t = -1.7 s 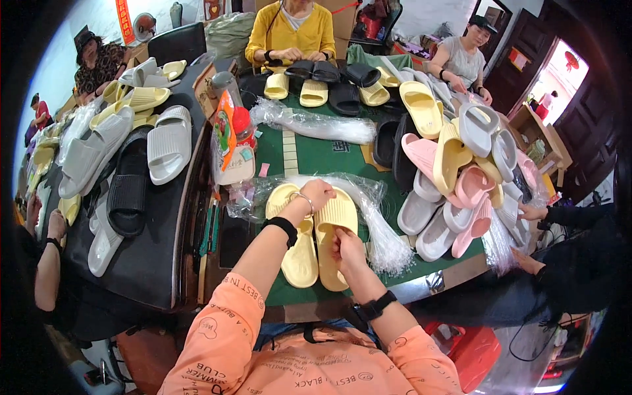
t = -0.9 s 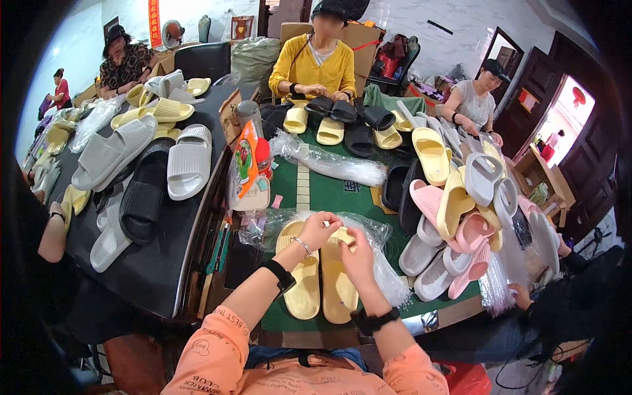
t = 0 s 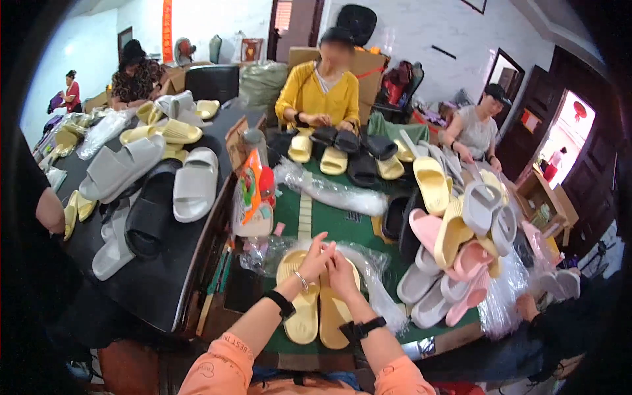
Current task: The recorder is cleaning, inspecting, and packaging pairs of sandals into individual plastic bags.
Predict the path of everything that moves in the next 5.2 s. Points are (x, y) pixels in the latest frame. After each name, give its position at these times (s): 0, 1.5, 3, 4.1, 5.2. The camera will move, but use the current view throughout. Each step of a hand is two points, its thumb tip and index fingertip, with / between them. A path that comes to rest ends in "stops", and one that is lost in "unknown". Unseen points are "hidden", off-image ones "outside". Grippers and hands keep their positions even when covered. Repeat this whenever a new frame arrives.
yellow slide sandal: (299, 301) (299, 301) (299, 301) (299, 301) (442, 170)
yellow slide sandal: (335, 304) (335, 304) (335, 304) (335, 304) (480, 182)
thin clear plastic tie: (330, 248) (331, 243) (332, 246) (339, 257) hidden
left hand: (333, 246)/(327, 234) (325, 238)/(330, 238) (330, 243)/(332, 243) (328, 243)/(330, 242) (289, 309)/(293, 304)
right hand: (326, 255)/(326, 255) (336, 248)/(336, 249) (335, 249)/(333, 248) (348, 281)/(351, 281) (447, 175)/(458, 167)

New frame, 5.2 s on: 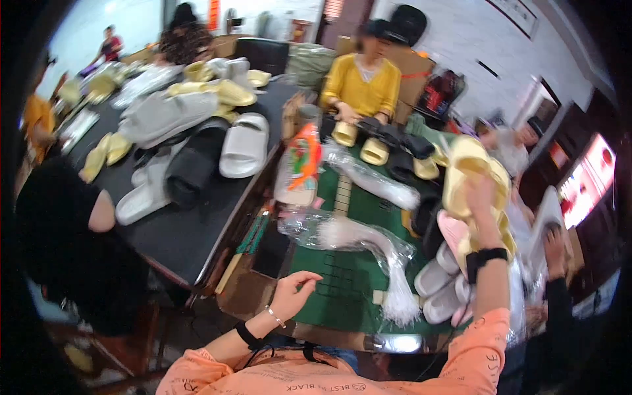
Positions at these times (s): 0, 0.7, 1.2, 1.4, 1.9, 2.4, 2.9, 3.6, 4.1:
yellow slide sandal: (464, 176) (474, 202) (481, 202) stops
yellow slide sandal: (496, 193) (489, 226) (500, 221) stops
light grey slide sandal: (243, 153) (230, 156) (240, 141) (305, 176) (392, 286) (324, 280) (329, 272) (364, 278) (364, 278)
light grey slide sandal: (251, 127) (251, 127) (254, 90) (335, 111) (450, 263) (404, 274) (370, 278) (380, 273) (380, 273)
thin clear plastic tie: hidden hidden hidden hidden hidden hidden hidden (414, 307) (462, 325)
left hand: (309, 281)/(314, 277) (220, 167)/(221, 168) (221, 170)/(223, 160) (264, 209)/(271, 191) (336, 286)/(344, 281) (311, 219)/(318, 211) (334, 224)/(341, 217) (395, 312)/(409, 292) (392, 314)/(402, 294)
right hand: (468, 180)/(478, 175) (486, 200)/(488, 202) (410, 245)/(418, 225) (363, 258)/(383, 226) (421, 293)/(408, 273) (405, 291)/(401, 281) (375, 283)/(379, 277) (416, 311)/(417, 320) (494, 338)/(481, 349)

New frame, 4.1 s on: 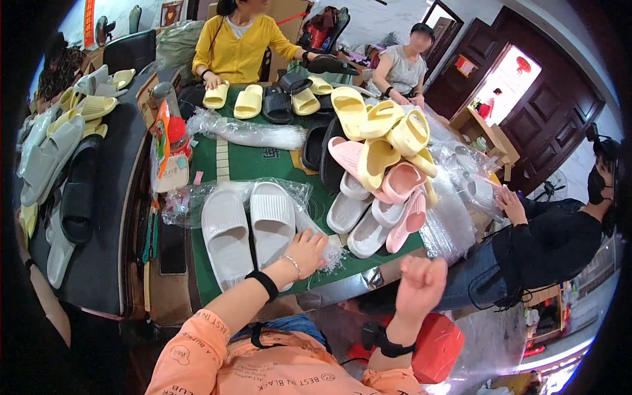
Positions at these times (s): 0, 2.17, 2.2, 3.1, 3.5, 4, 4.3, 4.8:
light grey slide sandal: (273, 225) (273, 225) (273, 225) (273, 225) (276, 232) (272, 234) (272, 250) (272, 250)
thin clear plastic tie: (395, 259) (239, 222) (240, 223) (269, 219) (259, 209) (255, 205) (254, 185) (238, 188)
left hand: (323, 261)/(325, 238) (226, 186)/(226, 185) (224, 181)/(225, 181) (263, 196)/(262, 190) (258, 197)/(258, 195) (256, 190)/(253, 192) (252, 189)/(252, 188) (235, 179)/(234, 180)
right hand: (442, 265)/(431, 280) (249, 264)/(245, 250) (257, 272)/(251, 257) (280, 253)/(273, 253) (262, 223)/(258, 231) (260, 231)/(257, 231) (258, 194)/(260, 188) (237, 200)/(236, 195)

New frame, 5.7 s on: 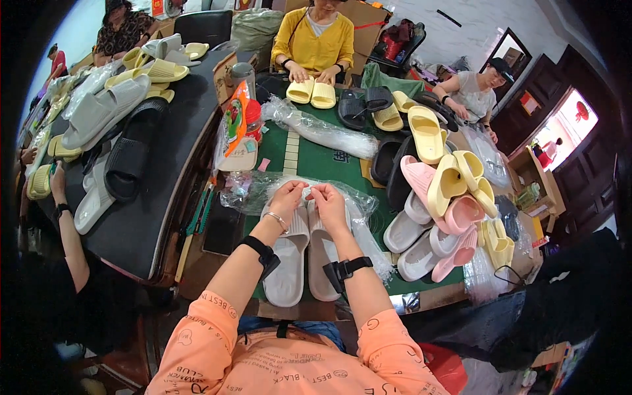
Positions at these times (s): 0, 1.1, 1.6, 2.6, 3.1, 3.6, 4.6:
light grey slide sandal: (286, 257) (286, 257) (286, 257) (286, 257) (286, 257) (285, 255) (475, 174)
light grey slide sandal: (323, 255) (323, 255) (323, 255) (323, 255) (323, 255) (338, 234) (499, 205)
black slide sandal: (129, 165) (129, 165) (129, 165) (129, 165) (129, 165) (129, 165) (138, 154)
left hand: (303, 184)/(308, 186) (301, 187)/(302, 189) (303, 190)/(304, 191) (307, 191)/(307, 193) (308, 191)/(308, 193) (319, 195)/(317, 183) (127, 152)/(114, 161)
right hand: (315, 191)/(314, 190) (308, 194)/(309, 196) (308, 194)/(307, 196) (307, 195)/(307, 198) (312, 193)/(311, 195) (302, 252)/(305, 243) (481, 176)/(488, 174)

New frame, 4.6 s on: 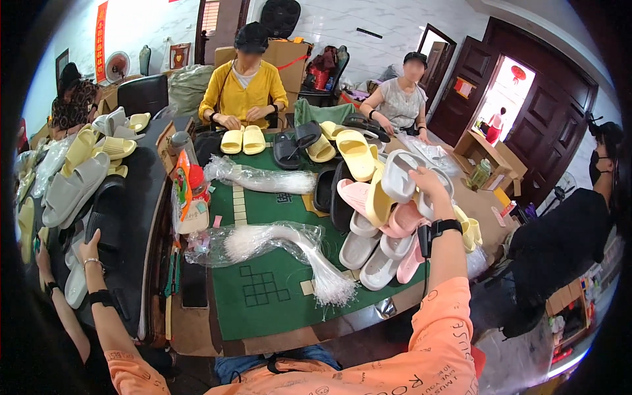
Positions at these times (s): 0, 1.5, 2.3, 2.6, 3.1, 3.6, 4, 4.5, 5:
light grey slide sandal: (436, 194) (411, 200) stops
black slide sandal: (105, 232) (271, 270) (248, 256) (282, 264) (283, 273) stops
black slide sandal: (111, 194) (350, 230) (255, 316) (253, 309) (248, 288) (248, 287) (246, 281) stops
left hand: (95, 231)/(85, 241) (232, 293)/(234, 283) (213, 226)/(216, 222) (244, 231)/(246, 229) (217, 276)/(221, 270) (240, 284)/(227, 266) (324, 303)/(330, 278) (325, 301)/(325, 272) (327, 300)/(327, 271)
right hand: (411, 174)/(419, 170) (352, 248)/(338, 239) (279, 310)/(265, 287) (285, 317)/(276, 285) (257, 281)/(274, 276) (317, 283)/(322, 275) (345, 290)/(347, 290) (374, 298)/(371, 305) (494, 333)/(475, 340)

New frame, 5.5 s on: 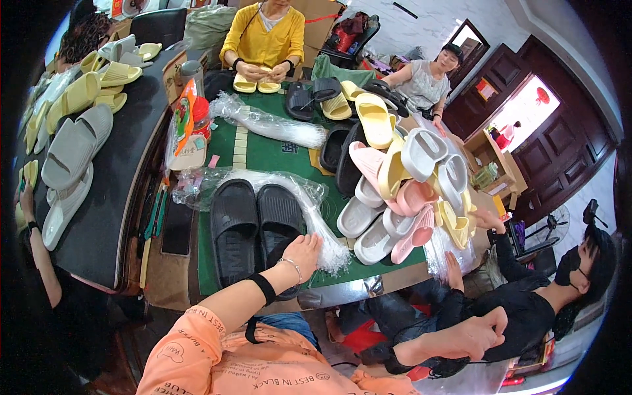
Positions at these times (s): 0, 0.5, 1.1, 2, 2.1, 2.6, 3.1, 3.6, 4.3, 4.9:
black slide sandal: (281, 229) (281, 229) (281, 229) (281, 229) (281, 229) (281, 229) (281, 229) (281, 229) (283, 227) (279, 248)
black slide sandal: (235, 233) (235, 233) (235, 233) (231, 242) (234, 238) (236, 235) (236, 247) stops
thin clear plastic tie: (338, 257) (332, 253) (317, 258) (236, 217) (240, 210) (238, 214) (276, 211) (270, 225) (268, 209) (270, 181)
left hand: (315, 266)/(320, 236) (323, 252)/(331, 243) (304, 265)/(310, 258) (241, 186)/(236, 191) (247, 189)/(239, 195) (246, 190)/(242, 194) (257, 185)/(255, 187) (270, 190)/(267, 190) (270, 194)/(268, 194) (260, 177)/(263, 178)
right hand: (496, 346)/(484, 343) (339, 261)/(346, 255) (312, 263)/(323, 253) (242, 259)/(236, 241) (239, 243)/(236, 226) (233, 245)/(229, 240) (301, 247)/(296, 236) (276, 263)/(271, 263) (270, 219)/(268, 225) (274, 192)/(279, 182)

